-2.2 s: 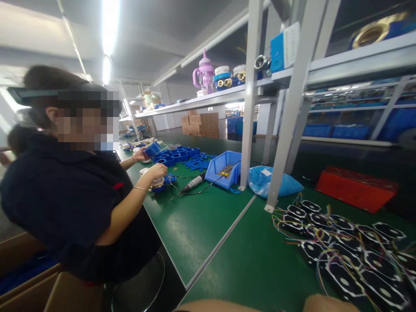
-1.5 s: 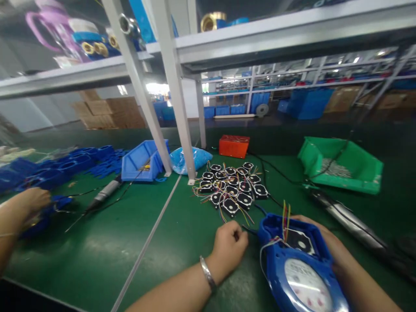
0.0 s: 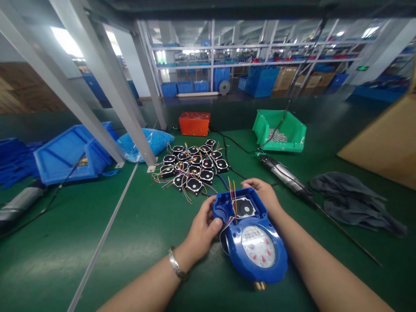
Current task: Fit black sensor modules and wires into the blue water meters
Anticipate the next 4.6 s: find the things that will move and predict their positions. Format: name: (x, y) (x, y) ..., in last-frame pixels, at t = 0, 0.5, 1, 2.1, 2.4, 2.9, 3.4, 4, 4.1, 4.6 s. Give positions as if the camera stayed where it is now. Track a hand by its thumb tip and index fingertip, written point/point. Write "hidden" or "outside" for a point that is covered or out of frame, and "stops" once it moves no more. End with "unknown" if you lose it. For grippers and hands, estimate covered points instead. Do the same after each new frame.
blue water meter with black sensor module: (250, 237) (247, 236) (245, 237) (227, 233) (220, 232) (219, 231) (221, 231) (228, 233) stops
blue-handled pliers: (225, 184) hidden hidden (238, 187) stops
left hand: (220, 216)/(219, 197) (218, 212)/(221, 200) (215, 212)/(221, 200) (202, 202)/(207, 205) (196, 201)/(192, 211) (198, 198)/(207, 201) (200, 196)/(208, 201) (206, 201)/(210, 199) stops

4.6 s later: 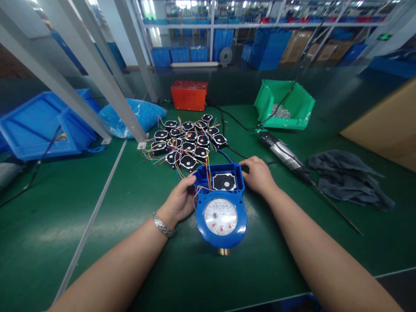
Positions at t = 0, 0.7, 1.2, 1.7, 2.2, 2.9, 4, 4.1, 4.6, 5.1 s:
blue water meter with black sensor module: (221, 208) (222, 207) (218, 207) (232, 208) (228, 208) stops
left hand: (198, 177)/(203, 175) (199, 177)/(204, 174) (196, 178)/(198, 178) (203, 185)/(209, 173) (199, 180)/(207, 175) stops

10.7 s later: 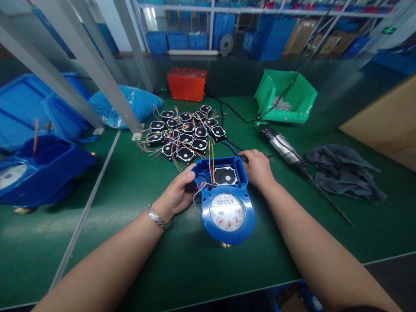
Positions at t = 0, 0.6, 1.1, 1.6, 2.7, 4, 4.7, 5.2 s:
blue-handled pliers: (239, 153) (243, 153) (244, 153) (248, 152) (251, 149) stops
right hand: (243, 162)/(239, 155) (252, 161)/(246, 155) (254, 161)/(248, 155) (258, 159)/(252, 154) (258, 157)/(256, 150) (257, 158)/(254, 151) (257, 158)/(255, 151) (259, 154)/(258, 147)

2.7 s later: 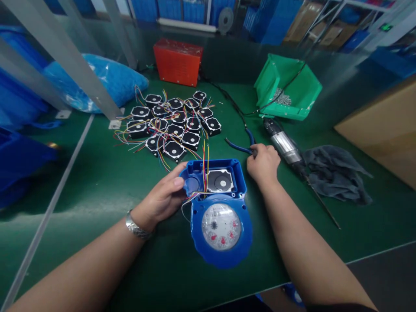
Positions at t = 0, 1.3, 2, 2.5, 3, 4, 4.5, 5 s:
blue water meter with black sensor module: (219, 211) (218, 210) (218, 211) (217, 213) (216, 217) (221, 215) (280, 214) (281, 211)
blue water meter with empty compartment: (20, 165) (20, 165) (20, 165) (20, 165) (20, 165) (38, 171) (146, 221) hidden
left hand: (185, 179)/(196, 169) (184, 179)/(197, 169) (184, 178)/(197, 169) (186, 179)/(195, 168) (174, 197)/(169, 167) outside (107, 234)/(107, 193) unknown
right hand: (254, 156)/(252, 147) (253, 156)/(250, 148) (253, 156)/(251, 148) (255, 152)/(254, 144) (256, 151)/(255, 145) (228, 211)/(241, 180) (293, 211)/(287, 186) (314, 151)/(307, 145)

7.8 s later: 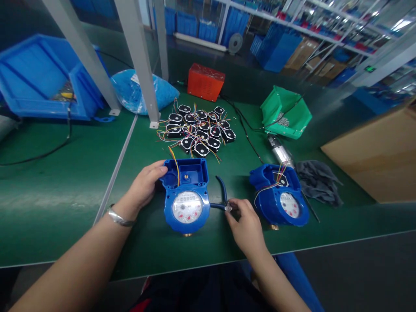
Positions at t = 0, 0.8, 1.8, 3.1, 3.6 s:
blue water meter with empty compartment: (186, 196) (196, 208) (201, 214) stops
blue-handled pliers: (222, 199) hidden (190, 166) (217, 169) (219, 173)
left hand: (170, 167)/(177, 165) (186, 197)/(185, 169) (190, 203)/(190, 173) (162, 177)/(177, 162) (197, 142)/(197, 142)
right hand: (227, 211)/(228, 202) (215, 188)/(220, 169) (210, 185)/(217, 148) (222, 172)/(223, 154) (218, 174)/(223, 158)

